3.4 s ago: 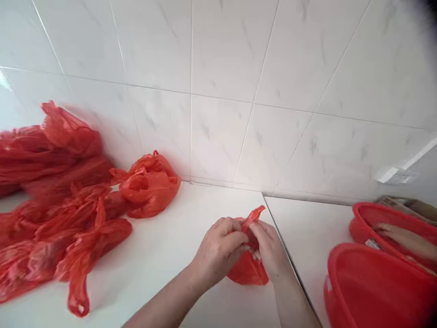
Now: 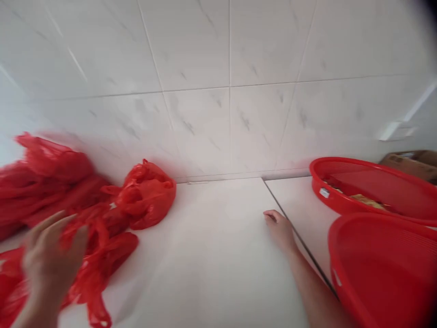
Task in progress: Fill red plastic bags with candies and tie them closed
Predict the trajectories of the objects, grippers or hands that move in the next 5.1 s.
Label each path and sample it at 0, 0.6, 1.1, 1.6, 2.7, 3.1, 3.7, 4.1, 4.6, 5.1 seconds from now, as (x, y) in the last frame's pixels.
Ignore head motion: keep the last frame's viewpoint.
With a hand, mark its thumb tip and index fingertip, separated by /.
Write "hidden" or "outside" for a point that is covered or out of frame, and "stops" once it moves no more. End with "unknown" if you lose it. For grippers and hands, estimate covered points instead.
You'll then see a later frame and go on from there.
red plastic bag with loop handles: hidden hidden hidden hidden hidden (138, 192) (224, 221) (244, 213) stops
large red bag stuffed with spare bags: (147, 195) (147, 195) (147, 195) (149, 195) (154, 202) (149, 215) (148, 208) stops
right hand: (266, 216)/(263, 215) (266, 215)/(263, 216) (265, 216)/(262, 216) (265, 215)/(262, 216) (167, 236)/(180, 206) (172, 229)/(168, 224) (179, 246)/(183, 226) (183, 275)/(174, 263) (181, 272)/(175, 264) (197, 264)/(187, 259)

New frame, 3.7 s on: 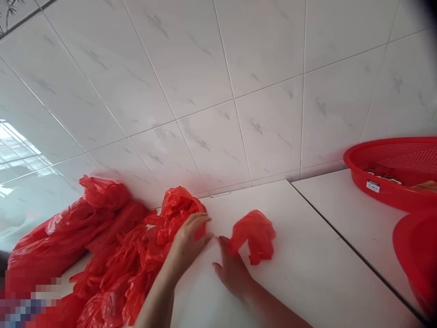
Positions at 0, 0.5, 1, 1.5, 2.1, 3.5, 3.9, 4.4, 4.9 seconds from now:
red plastic bag with loop handles: (254, 233) (275, 222) (275, 222) (275, 222) (271, 242) (274, 250) (272, 258) (259, 271) (256, 252)
crumpled red plastic bag: hidden hidden hidden (218, 213) (229, 203) stops
left hand: (209, 234)/(209, 223) (175, 206)/(171, 200) unknown
right hand: (212, 263)/(213, 241) (222, 296)/(211, 282) (219, 293)/(211, 283) (234, 283)/(223, 278) (291, 308)/(277, 302) unknown

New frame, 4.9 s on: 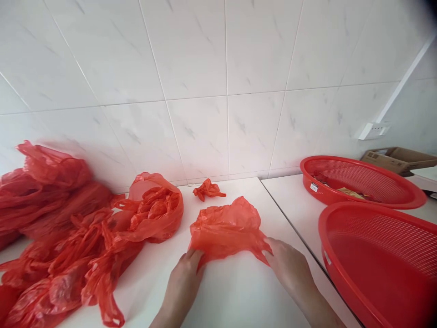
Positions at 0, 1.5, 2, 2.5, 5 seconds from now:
red plastic bag with loop handles: (227, 232) (237, 256) (243, 264) (247, 257) (231, 239)
left hand: (203, 266)/(208, 258) (197, 239)/(203, 242) (232, 250)/(242, 234) (233, 286)/(229, 295) unknown
right hand: (269, 250)/(264, 247) (257, 263)/(244, 246) (260, 296)/(246, 281) (254, 232)/(255, 221) (378, 310)/(363, 276)

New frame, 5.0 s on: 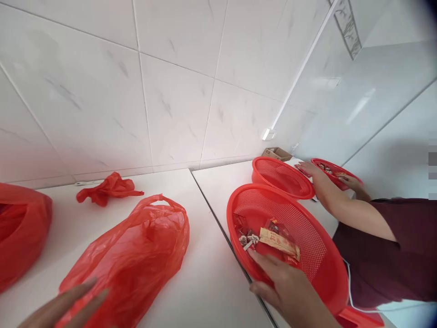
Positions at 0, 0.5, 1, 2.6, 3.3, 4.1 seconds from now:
red plastic bag with loop handles: (130, 260) (138, 260) (146, 260) (168, 261) (149, 269) (126, 246)
handful of wrapped candies: (246, 237) (246, 243) (251, 215) (180, 254) (180, 254) hidden
right hand: (255, 275)/(251, 249) (255, 263)/(235, 228) (251, 222)/(246, 218) (244, 220)/(243, 222) (187, 214)/(192, 209) (206, 164)/(208, 168)

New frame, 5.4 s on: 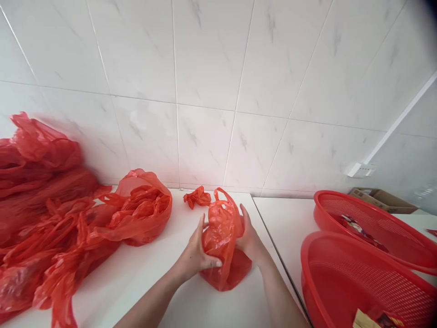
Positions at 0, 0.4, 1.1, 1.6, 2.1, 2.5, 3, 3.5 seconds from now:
red plastic bag with loop handles: (225, 244) (229, 235) (224, 252) (221, 254) (220, 254) (220, 264) (216, 269) (220, 268)
left hand: (220, 264)/(211, 224) (207, 224)/(208, 226) (211, 233)/(214, 233) (206, 228)/(203, 234) (207, 227)/(209, 229) (197, 223)/(204, 235) (214, 232)/(211, 238) (214, 231)/(218, 232)
right hand: (230, 238)/(241, 208) (256, 213)/(246, 212) (238, 217)/(238, 222) (235, 217)/(229, 223) (231, 219)/(229, 227) (232, 220)/(219, 230) (208, 240)/(214, 231) (214, 237)/(217, 234)

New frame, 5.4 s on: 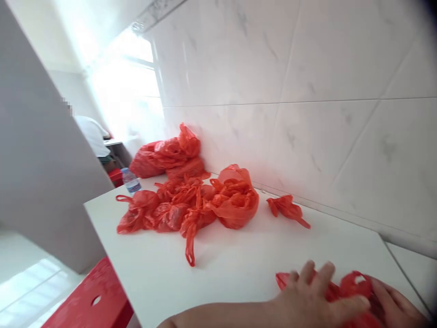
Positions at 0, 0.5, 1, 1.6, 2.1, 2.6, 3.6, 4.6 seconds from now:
red plastic bag with loop handles: (345, 301) (198, 261) (195, 250) (191, 237) stops
crumpled red plastic bag: (287, 209) (287, 209) (287, 209) (287, 220) (299, 263) (306, 270) (325, 286) (306, 283)
left hand: outside/(367, 301) (180, 263)/(199, 262) unknown

